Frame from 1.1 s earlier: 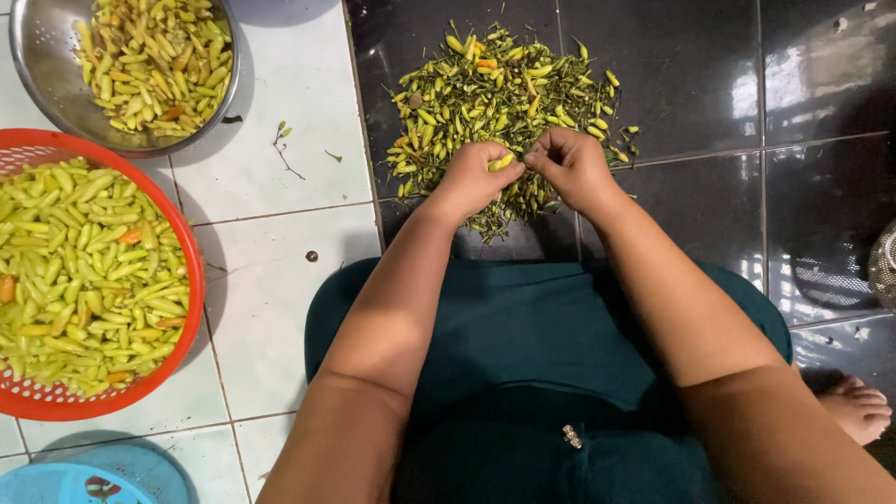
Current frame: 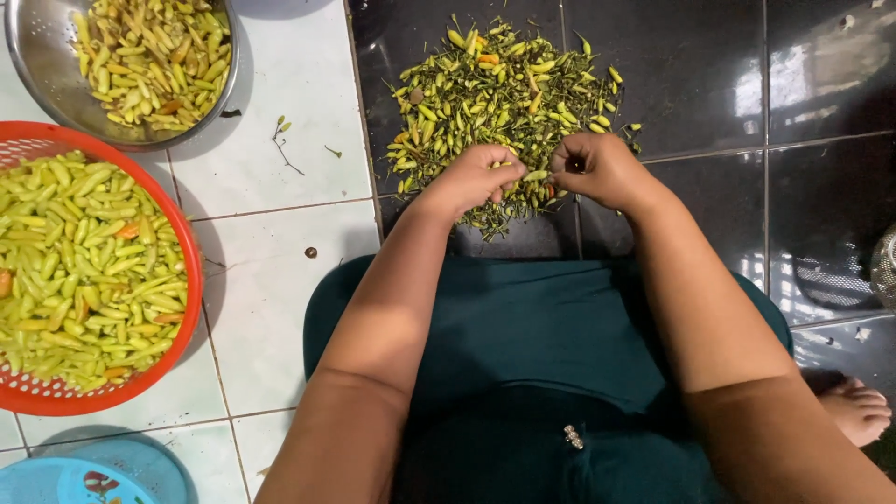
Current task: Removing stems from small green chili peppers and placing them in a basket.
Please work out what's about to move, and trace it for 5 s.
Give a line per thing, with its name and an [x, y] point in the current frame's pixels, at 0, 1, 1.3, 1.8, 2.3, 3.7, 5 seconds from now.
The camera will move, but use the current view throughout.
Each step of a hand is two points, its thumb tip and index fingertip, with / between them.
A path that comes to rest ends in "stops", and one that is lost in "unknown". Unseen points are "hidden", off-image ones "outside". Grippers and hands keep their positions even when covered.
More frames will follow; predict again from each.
handful of green chili peppers: [500, 165] [490, 151] [489, 170] [501, 170] [498, 168] [497, 173] [477, 158]
small green chili pepper: hidden hidden hidden [548, 161] [526, 161] hidden hidden
left hand: [517, 170]/[523, 173] [509, 153]/[511, 156] [502, 147]/[511, 148] [522, 152]/[523, 151] [523, 166]/[520, 166] [525, 162]/[523, 161] [490, 123]/[496, 123]
right hand: [559, 180]/[562, 174] [566, 148]/[574, 147] [563, 186]/[574, 179] [561, 159]/[562, 144] [539, 161]/[543, 158] [537, 180]/[541, 165] [570, 163]/[587, 163]

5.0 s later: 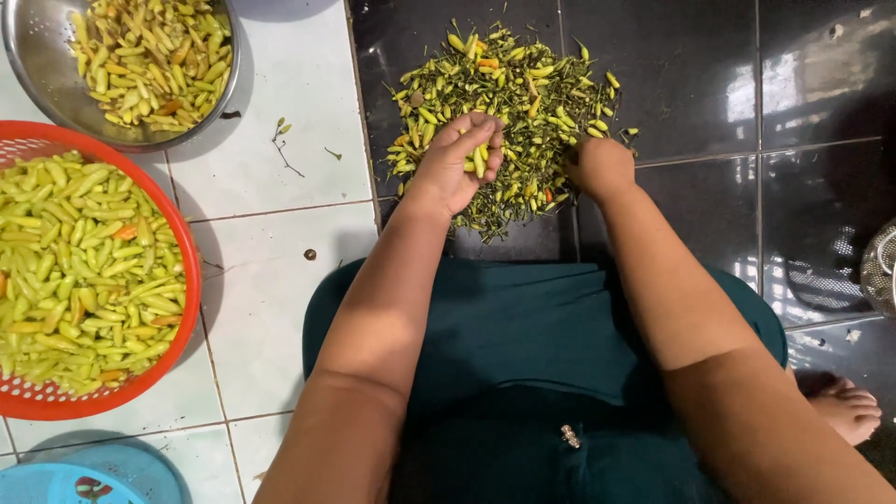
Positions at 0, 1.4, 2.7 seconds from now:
right hand: [569, 166]/[585, 165] [538, 142]/[549, 93] [641, 160]/[644, 139]

